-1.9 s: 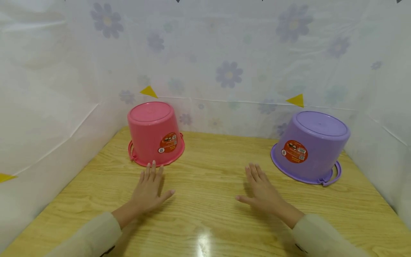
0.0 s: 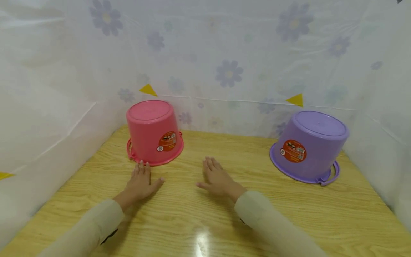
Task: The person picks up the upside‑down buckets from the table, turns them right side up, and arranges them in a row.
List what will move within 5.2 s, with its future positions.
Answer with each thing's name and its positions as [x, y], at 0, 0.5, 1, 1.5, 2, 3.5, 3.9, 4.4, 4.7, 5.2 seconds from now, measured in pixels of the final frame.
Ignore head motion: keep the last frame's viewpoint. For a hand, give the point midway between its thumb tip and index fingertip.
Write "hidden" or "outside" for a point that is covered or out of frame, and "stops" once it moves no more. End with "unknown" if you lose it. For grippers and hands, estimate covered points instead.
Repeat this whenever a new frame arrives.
pink plastic bucket: [153, 133] [153, 133] [153, 133] [153, 133] hidden [160, 138] [161, 139] [162, 140] [163, 140] [167, 142]
right hand: [202, 171] [196, 169] [193, 169] unknown

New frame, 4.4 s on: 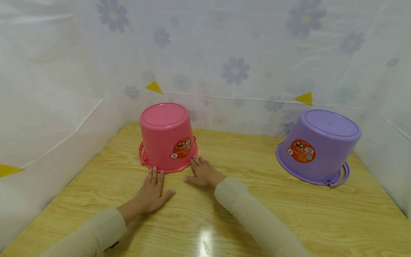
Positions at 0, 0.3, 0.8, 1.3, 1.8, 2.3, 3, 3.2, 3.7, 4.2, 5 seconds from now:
pink plastic bucket: [167, 138] [168, 138] [173, 140] [176, 140] [179, 141] [183, 141] [188, 143] [190, 144] [194, 147] [197, 148] [198, 148]

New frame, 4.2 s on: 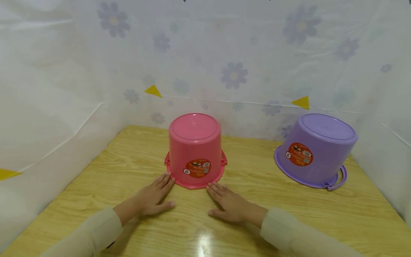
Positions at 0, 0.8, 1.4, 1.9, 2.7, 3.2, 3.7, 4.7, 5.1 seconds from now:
pink plastic bucket: [195, 151] [196, 151] [196, 151] [196, 151] [196, 154] [198, 157] [198, 155] [199, 144] [200, 135]
left hand: [176, 191] [172, 174] [174, 169] [175, 167] [177, 171] [180, 175] [179, 173] [176, 163] [177, 155]

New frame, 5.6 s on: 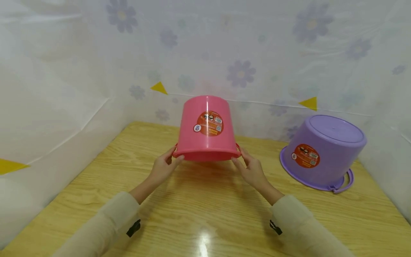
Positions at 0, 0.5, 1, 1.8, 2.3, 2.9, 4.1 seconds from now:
pink plastic bucket: [207, 131] [207, 131] [208, 135] [206, 140] [207, 142] [209, 141] [209, 138]
left hand: [182, 150] [181, 150] [179, 147] [176, 144] [175, 141] [176, 137] [176, 130]
right hand: [237, 152] [238, 152] [240, 151] [237, 149] [238, 146] [241, 145] [240, 141]

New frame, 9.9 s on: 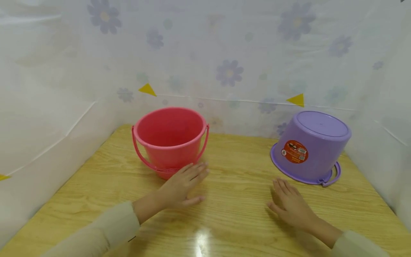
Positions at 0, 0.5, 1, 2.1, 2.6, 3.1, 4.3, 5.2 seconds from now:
purple plastic bucket: [311, 148] [311, 148] [311, 148] [311, 148] [311, 148] [310, 147] [305, 152] [295, 155]
left hand: [210, 184] [213, 187] [222, 184] [238, 179] [247, 177] [258, 177] unknown
right hand: [272, 192] [284, 191] [291, 189] [290, 188] [291, 187] [292, 187] [290, 195] [282, 201]

